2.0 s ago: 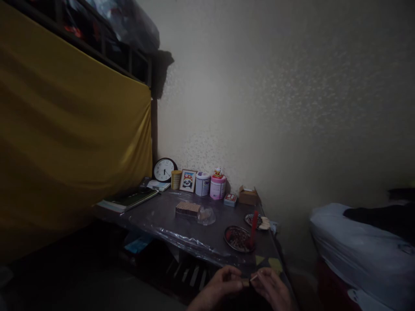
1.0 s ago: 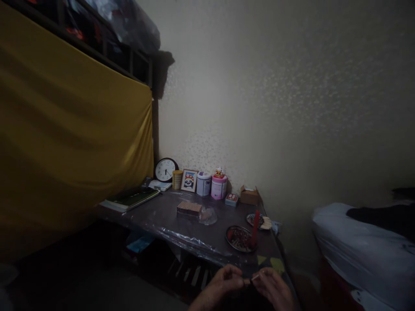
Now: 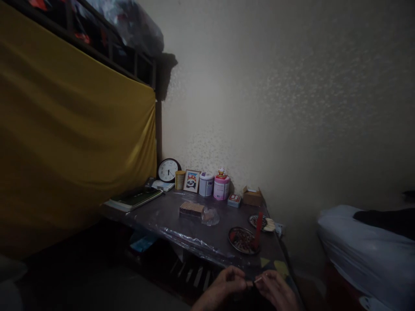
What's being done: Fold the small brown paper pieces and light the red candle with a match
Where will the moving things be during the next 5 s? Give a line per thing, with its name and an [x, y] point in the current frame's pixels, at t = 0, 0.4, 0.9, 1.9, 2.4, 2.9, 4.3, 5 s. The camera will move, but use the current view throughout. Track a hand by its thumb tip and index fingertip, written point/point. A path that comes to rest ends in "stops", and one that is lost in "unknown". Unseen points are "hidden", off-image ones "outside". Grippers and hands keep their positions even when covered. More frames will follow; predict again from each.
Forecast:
small brown matchbox: [249, 284] [249, 284] [249, 284] [249, 283] [249, 283] [248, 282] [243, 270] [243, 266]
left hand: [244, 286]/[244, 276] [244, 285]/[243, 276] [244, 285]/[243, 275] [243, 283]/[243, 275] [244, 283]/[243, 275] [243, 282]/[243, 274] [238, 271]/[239, 268] [237, 270]/[237, 262]

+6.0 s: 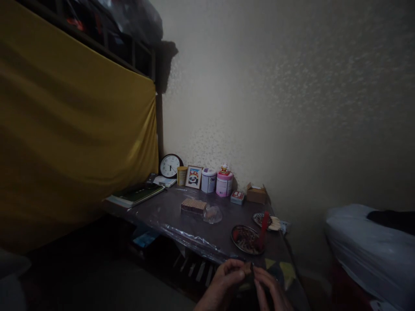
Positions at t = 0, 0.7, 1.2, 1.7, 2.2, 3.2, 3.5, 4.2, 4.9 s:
wooden match: hidden [254, 268] [257, 269] [256, 266] [256, 266] [267, 265] [269, 264] [276, 262] [281, 261]
small brown matchbox: [247, 270] [248, 270] [248, 269] [249, 267] [249, 267] [251, 261] [254, 264] [245, 261] [242, 256]
left hand: [242, 274]/[242, 266] [243, 274]/[244, 269] [244, 273]/[246, 269] [245, 270]/[246, 267] [245, 269]/[246, 267] [247, 263]/[249, 262] [249, 266]/[250, 264] [242, 263]/[244, 263] [236, 259]/[239, 257]

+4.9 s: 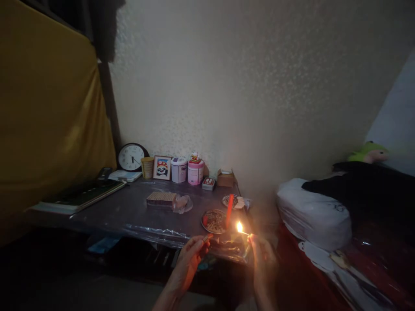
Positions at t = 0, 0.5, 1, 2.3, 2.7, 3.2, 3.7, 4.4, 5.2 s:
wooden match: [242, 234] [244, 232] [243, 224] [240, 195] [238, 194] [239, 194] [238, 194] [238, 193] [241, 193]

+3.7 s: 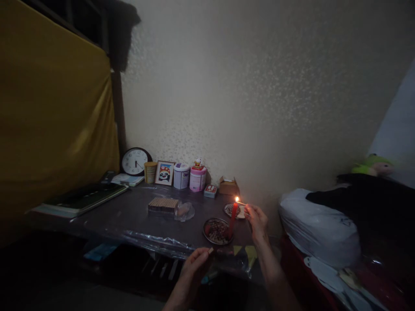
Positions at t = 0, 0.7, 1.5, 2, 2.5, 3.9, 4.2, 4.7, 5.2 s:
wooden match: [242, 203] [242, 203] [245, 202] [268, 212] [285, 219] [256, 221] [251, 219] hidden hidden
small brown matchbox: [211, 251] [211, 250] [211, 251] [211, 251] [212, 252] [213, 255] [214, 258] stops
right hand: [247, 205]/[247, 207] [247, 204]/[246, 207] [251, 206]/[252, 206] [286, 212]/[287, 215] [294, 222]/[292, 226] [258, 221]/[260, 223] [251, 216]/[251, 217] [245, 214]/[245, 214] [254, 217]/[254, 220]

